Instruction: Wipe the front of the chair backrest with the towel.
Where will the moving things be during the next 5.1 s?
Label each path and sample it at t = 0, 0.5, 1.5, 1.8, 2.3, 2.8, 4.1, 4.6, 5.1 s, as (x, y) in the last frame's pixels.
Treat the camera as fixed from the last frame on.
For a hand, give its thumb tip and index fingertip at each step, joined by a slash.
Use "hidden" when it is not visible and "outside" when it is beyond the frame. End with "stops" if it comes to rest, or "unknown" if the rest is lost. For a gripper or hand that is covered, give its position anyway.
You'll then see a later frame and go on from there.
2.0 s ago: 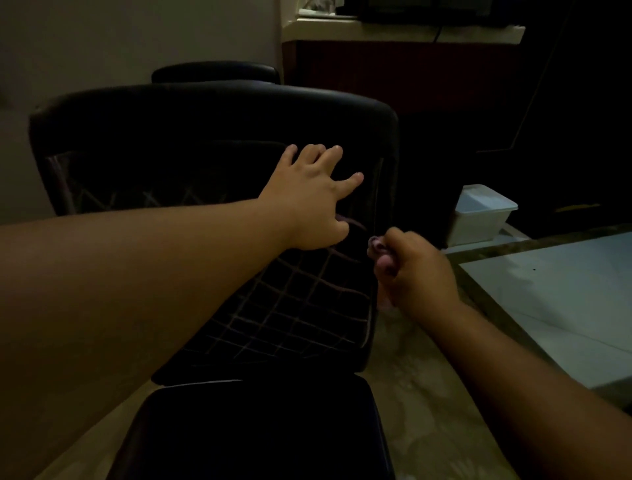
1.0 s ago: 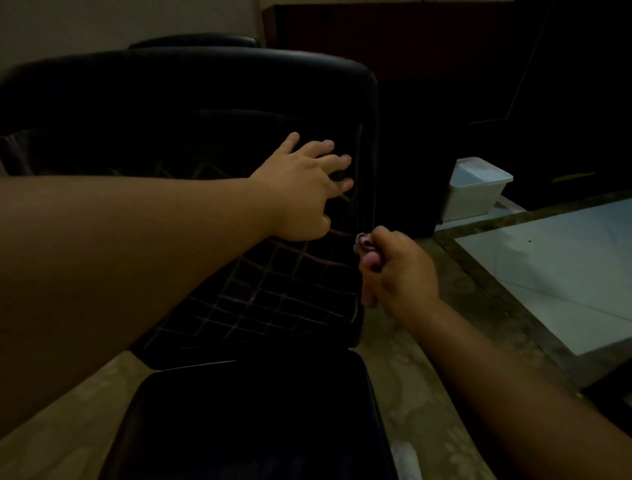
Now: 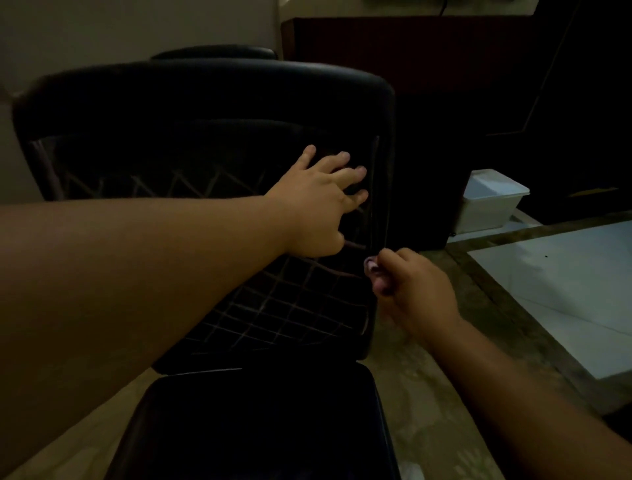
pink towel: (378, 279) (380, 293) (366, 373) (354, 378) (358, 365) (362, 367) (356, 364) (361, 360) (369, 356)
left hand: (343, 231)/(369, 185) (340, 254)/(373, 222) (339, 252)/(368, 222) (341, 253)/(369, 220) (340, 258)/(368, 221) stops
right hand: (382, 283)/(386, 279) (375, 280)/(377, 273) (363, 350)/(373, 354) (357, 357)/(366, 359) (361, 344)/(365, 348) (364, 339)/(369, 344) (363, 339)/(366, 345) (360, 334)/(362, 339) (367, 331)/(378, 338)

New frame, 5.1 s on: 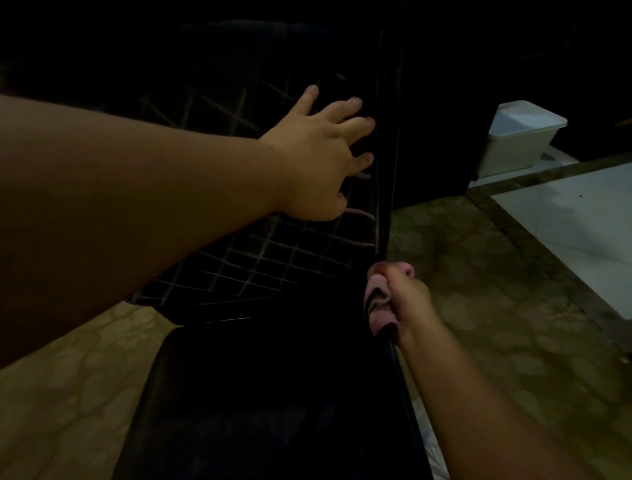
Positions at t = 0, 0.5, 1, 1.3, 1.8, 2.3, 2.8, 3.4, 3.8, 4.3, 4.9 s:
pink towel: (381, 299) (384, 296) (383, 284) (381, 270) (385, 258) (391, 255) (392, 266) (236, 298) (158, 350) (163, 356) (145, 333)
left hand: (347, 193)/(373, 148) (349, 193)/(373, 148) (345, 195)/(373, 147) (345, 194)/(372, 146) (346, 194)/(373, 147) (342, 195)/(373, 145) (343, 204)/(370, 143) (109, 235)/(123, 168) (34, 281)/(41, 252) (64, 327)/(77, 325) (55, 291)/(101, 285)
right hand: (378, 273)/(390, 280) (379, 266)/(392, 275) (377, 250)/(380, 264) (382, 240)/(388, 246) (378, 241)/(391, 246) (382, 241)/(390, 245) (378, 247)/(390, 247) (218, 264)/(223, 264) (141, 321)/(146, 319) (157, 333)/(158, 332) (145, 316)/(141, 325)

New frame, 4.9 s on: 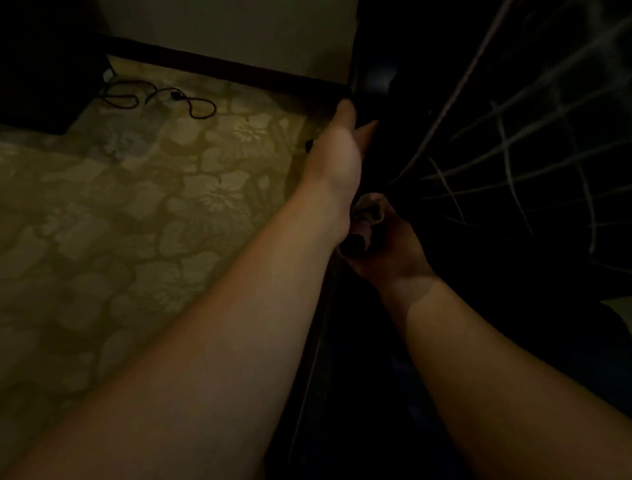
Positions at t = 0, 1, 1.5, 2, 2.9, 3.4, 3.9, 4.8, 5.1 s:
pink towel: (362, 224) (362, 220) (364, 213) (367, 209) (377, 217) (384, 212) (399, 207) (413, 201) (432, 186)
left hand: (341, 112)/(396, 134) (364, 127)/(402, 156) (368, 120)/(406, 151) (366, 120)/(405, 149) (379, 112)/(421, 153) (382, 108)/(417, 146) (389, 102)/(429, 146) (386, 93)/(437, 133) (391, 90)/(440, 128)
right hand: (366, 202)/(366, 212) (373, 200)/(371, 206) (363, 214)/(375, 218) (369, 197)/(368, 198) (380, 190)/(370, 183) (391, 171)/(371, 157) (402, 162)/(379, 154) (406, 169)/(395, 160) (429, 143)/(399, 128)

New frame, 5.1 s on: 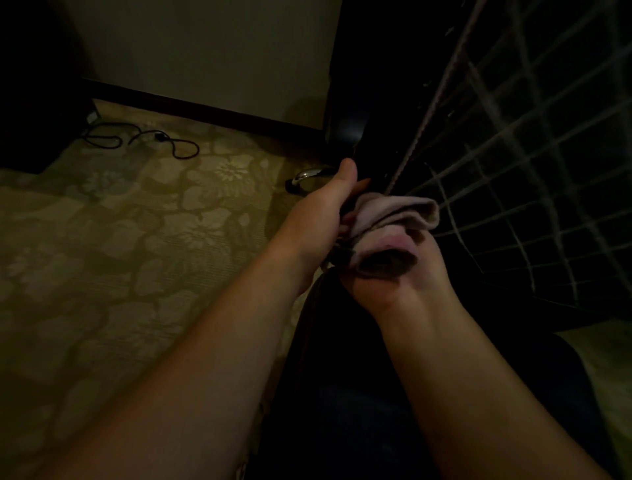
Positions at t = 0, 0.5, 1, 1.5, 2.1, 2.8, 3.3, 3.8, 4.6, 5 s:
pink towel: (389, 236) (384, 243) (388, 233) (362, 266) (351, 257) (356, 250) (354, 240) (356, 231) (346, 222) (347, 220)
left hand: (349, 161)/(390, 191) (349, 161)/(389, 189) (354, 161)/(393, 193) (365, 176)/(383, 195) (365, 205)/(386, 212) (366, 183)/(400, 202) (355, 156)/(382, 172) (354, 139)/(386, 157) (361, 135)/(378, 152) (344, 115)/(378, 137)
right hand: (384, 200)/(359, 188) (390, 211)/(369, 204) (384, 200)/(361, 185) (372, 234)/(360, 231) (352, 226)/(344, 228) (367, 211)/(354, 220) (366, 207)/(354, 214) (373, 198)/(363, 202) (367, 182)/(351, 195) (369, 180)/(349, 201)

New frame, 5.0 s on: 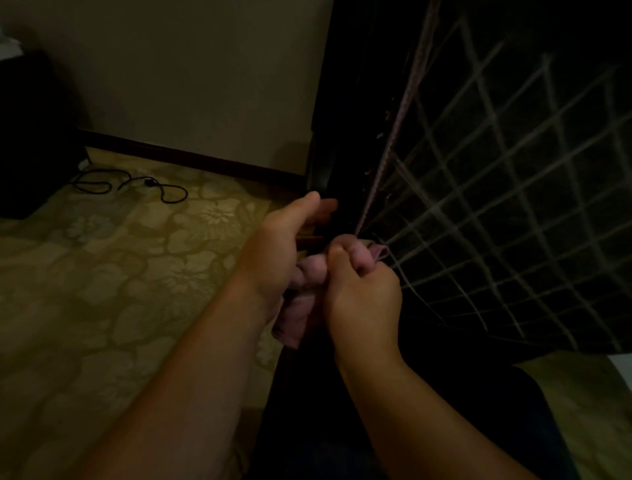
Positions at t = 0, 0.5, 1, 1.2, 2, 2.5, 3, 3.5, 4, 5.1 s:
pink towel: (316, 280) (324, 277) (334, 275) (338, 298) (354, 250) (356, 252) (358, 237) (378, 193) (382, 186) (369, 207)
left hand: (311, 194)/(340, 210) (341, 207)/(358, 213) (330, 209)/(357, 215) (331, 207)/(356, 210) (319, 202)/(349, 209) (329, 204)/(359, 196) (327, 197)/(351, 178) (330, 204)/(353, 181) (355, 185)/(356, 162) (376, 82)/(391, 66)
right hand: (334, 245)/(317, 264) (334, 240)/(320, 246) (345, 237)/(338, 255) (346, 256)/(346, 280) (350, 251)/(361, 253) (343, 259)/(358, 249) (349, 239)/(364, 232) (364, 188)/(388, 182) (370, 180)/(396, 168) (360, 197)/(369, 184)

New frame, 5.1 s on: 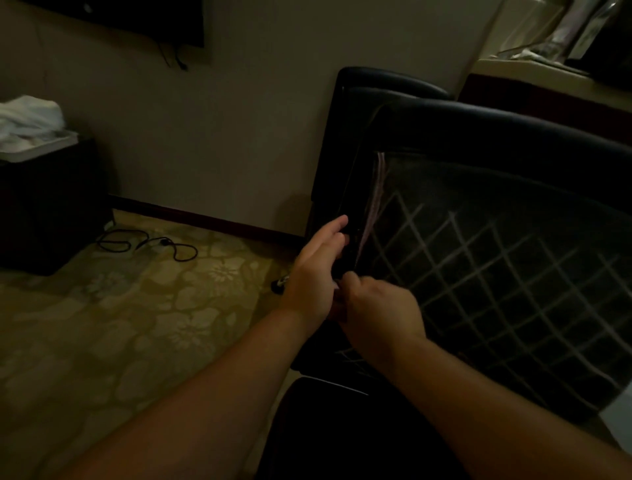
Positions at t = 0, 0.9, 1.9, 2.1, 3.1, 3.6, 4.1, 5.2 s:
pink towel: (339, 302) (342, 286) (359, 233) (357, 239) (350, 265) (355, 240) (355, 245) (368, 221)
left hand: (339, 230)/(350, 215) (348, 221)/(355, 208) (352, 183)/(362, 181) (354, 168)/(362, 177) (362, 175)/(364, 175) (366, 172)/(363, 174) (362, 172)/(358, 170) (363, 146)/(370, 145)
right hand: (332, 295)/(339, 285) (333, 275)/(337, 265) (357, 236)/(367, 224) (347, 247)/(353, 237) (345, 249)/(352, 242) (351, 234)/(357, 225) (352, 240)/(356, 229) (364, 221)/(374, 211)

